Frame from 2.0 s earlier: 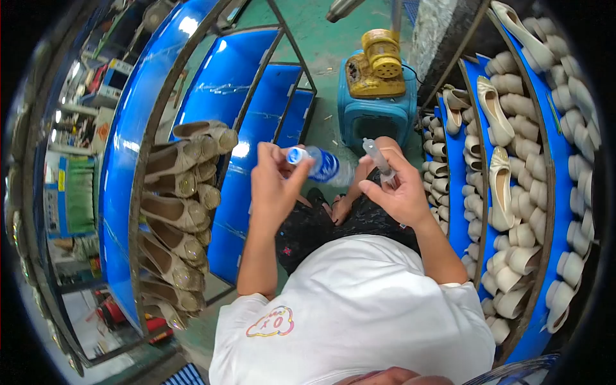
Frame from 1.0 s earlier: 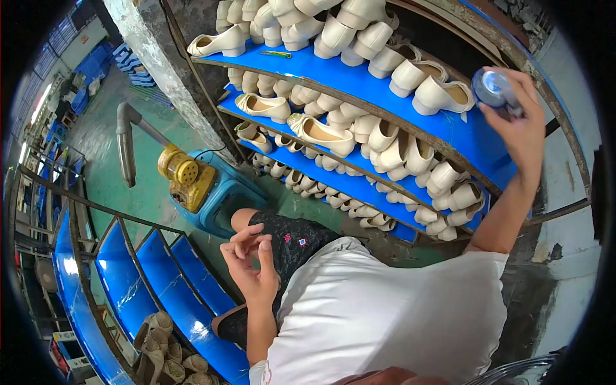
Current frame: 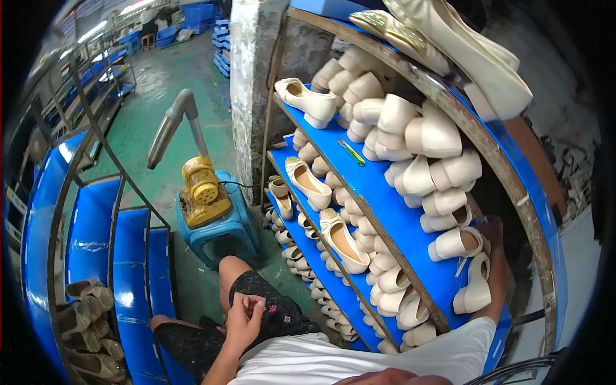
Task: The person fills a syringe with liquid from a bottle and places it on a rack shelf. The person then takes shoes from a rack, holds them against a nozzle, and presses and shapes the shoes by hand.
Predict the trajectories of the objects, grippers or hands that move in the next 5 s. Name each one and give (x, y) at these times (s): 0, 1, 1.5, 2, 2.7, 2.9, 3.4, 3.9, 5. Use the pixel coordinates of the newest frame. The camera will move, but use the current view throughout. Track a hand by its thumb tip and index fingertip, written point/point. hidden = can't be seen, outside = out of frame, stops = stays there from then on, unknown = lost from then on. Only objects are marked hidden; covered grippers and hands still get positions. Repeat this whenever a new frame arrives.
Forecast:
clear plastic syringe: (493, 210) (473, 205) (495, 230) (494, 251) (318, 256) (277, 243) (191, 289) (173, 314) (171, 326)
small syringe needle tip: hidden hidden hidden (212, 296) hidden hidden hidden (144, 302) hidden
cream block-heel shoe with strap: (474, 286) (469, 282) (469, 282) (466, 266) (465, 275) stops
left hand: (260, 302)/(249, 306) (256, 306)/(247, 310) (249, 307)/(240, 311) (235, 308)/(227, 312) (201, 315)/(210, 323) (189, 324)/(200, 324) (165, 314)/(172, 304) (132, 301)/(149, 285) (144, 317)/(155, 316)
right hand: (478, 228)/(486, 221) (475, 220)/(483, 210) (491, 230)/(493, 244) (481, 254)/(487, 250) (317, 280)/(300, 248) (284, 274)/(260, 237) (205, 301)/(185, 292) (186, 326)/(177, 315) (184, 333)/(179, 318)

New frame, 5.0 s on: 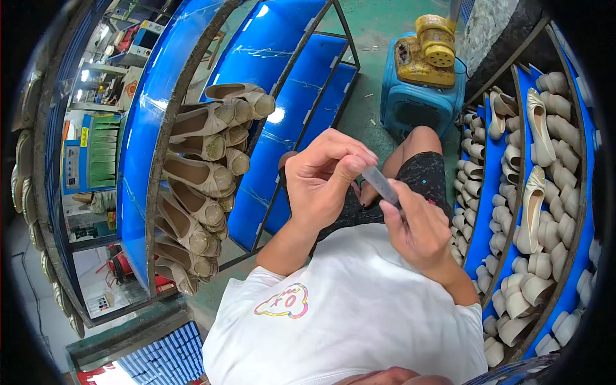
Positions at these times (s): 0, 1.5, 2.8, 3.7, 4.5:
clear plastic syringe: (382, 187) (198, 179) hidden hidden hidden
left hand: (360, 159)/(368, 161) (160, 170)/(168, 159) (135, 176)/(135, 176) (137, 175)/(134, 175) (134, 184)/(135, 182)
right hand: (384, 200)/(395, 180) (348, 212)/(344, 193) unknown

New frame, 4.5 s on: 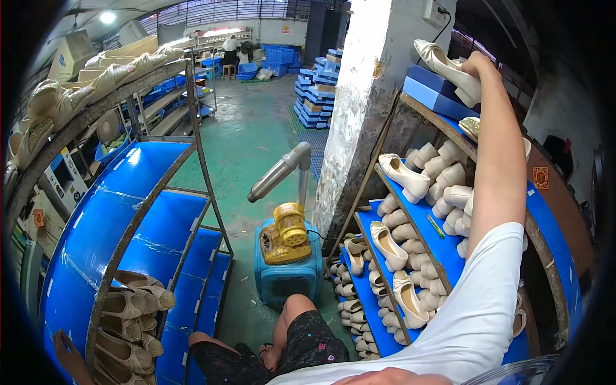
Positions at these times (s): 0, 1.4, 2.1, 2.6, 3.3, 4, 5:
pair of cream pleated shoes: (448, 70) (479, 94) hidden hidden hidden hidden hidden
cream shoe with gold rhinestone toe: (474, 129) (500, 143) (279, 344) (293, 351) (308, 343) (236, 257) (240, 244)
left hand: (63, 337)/(62, 334) (238, 377)/(238, 370) (253, 367)/(249, 345) (263, 374)/(254, 345) (277, 368)/(259, 332) (244, 254)/(230, 248) (240, 231)/(238, 243)
right hand: (460, 70)/(469, 65) (491, 157)/(505, 147) (266, 367)/(257, 338) (259, 366)/(257, 337) (284, 341)/(273, 327) (294, 312)/(297, 292) (315, 315)/(312, 306)

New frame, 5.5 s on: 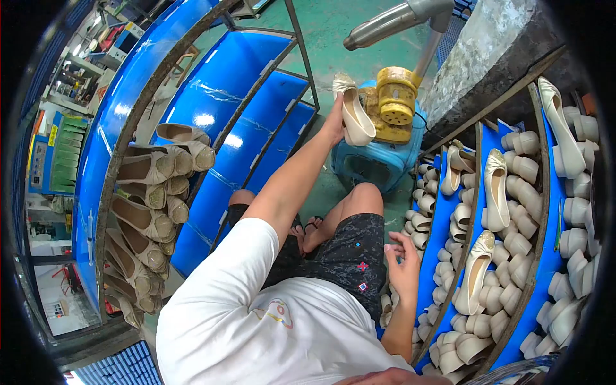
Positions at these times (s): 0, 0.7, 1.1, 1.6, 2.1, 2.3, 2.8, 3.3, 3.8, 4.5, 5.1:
cream shoe with gold rhinestone toe: (354, 113) (318, 87) (318, 71) (323, 74) (318, 72) (318, 72) (317, 69) (318, 69) (317, 71) (341, 290) (325, 295)
left hand: (339, 92)/(354, 98) (332, 84)/(319, 80) (330, 72)/(311, 64) (335, 75)/(318, 67) (331, 73)/(313, 65) (332, 73)/(313, 65) (330, 71)/(310, 63) (331, 70)/(312, 61) (330, 70)/(313, 65) (328, 296)/(341, 270) (317, 305)/(330, 280)
right hand: (388, 247)/(392, 235) (408, 268)/(415, 255) (383, 298)/(390, 290) (390, 300)/(397, 291) (384, 299)/(390, 291) (384, 299)/(390, 290) (383, 297)/(389, 288) (382, 296)/(389, 288) (382, 296)/(388, 287) (351, 306)/(373, 288) (339, 306)/(354, 300)

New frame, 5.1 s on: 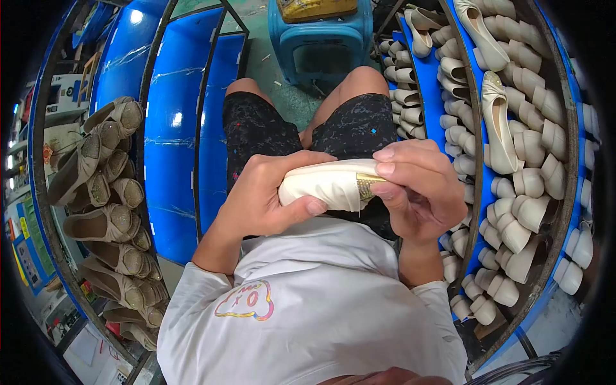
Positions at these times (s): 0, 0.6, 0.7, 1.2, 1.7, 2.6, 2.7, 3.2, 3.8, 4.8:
cream shoe with gold rhinestone toe: (334, 184) (331, 186) (328, 182) (334, 168) (342, 156) (331, 169) (329, 172) (316, 181) (314, 178) outside
left hand: (330, 208)/(331, 164) (318, 214)/(325, 158) (317, 211)/(321, 154) (317, 189)/(325, 144) (355, 184)/(341, 119) (342, 197)/(325, 146) (333, 200)/(315, 147) (328, 212)/(304, 161) (316, 189)/(299, 147) (189, 123)/(189, 117)
right hand: (365, 188)/(386, 166) (349, 204)/(372, 164) (350, 208)/(371, 164) (322, 194)/(357, 113) (325, 176)/(362, 119) (302, 195)/(347, 129) (299, 188)/(341, 132) (291, 188)/(321, 138) (296, 169)/(316, 129) outside

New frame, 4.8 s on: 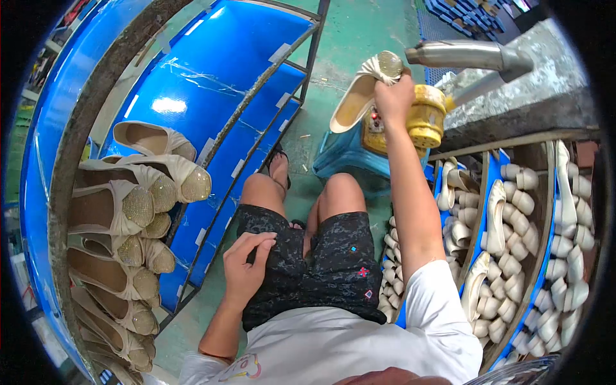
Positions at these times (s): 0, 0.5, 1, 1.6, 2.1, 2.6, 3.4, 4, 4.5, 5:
cream shoe with gold rhinestone toe: (366, 91) (365, 91) (296, 349) (316, 382) (338, 377) (322, 302) (336, 282) (316, 292) (318, 307) (306, 303)
left hand: (269, 241)/(271, 235) (277, 258)/(280, 252) (307, 367)/(281, 353) outside outside/(339, 381) (330, 325)/(306, 272) (344, 297)/(324, 254) (333, 302)/(317, 268) (315, 337)/(304, 290) (264, 306)/(282, 259)
right hand: (383, 79)/(393, 67) (384, 81)/(396, 69) (293, 331)/(293, 328) (304, 369)/(312, 370) (326, 374)/(340, 361) (349, 330)/(345, 277) (360, 278)/(364, 263) (322, 277)/(320, 260) (333, 290)/(323, 277) (326, 331)/(323, 280)

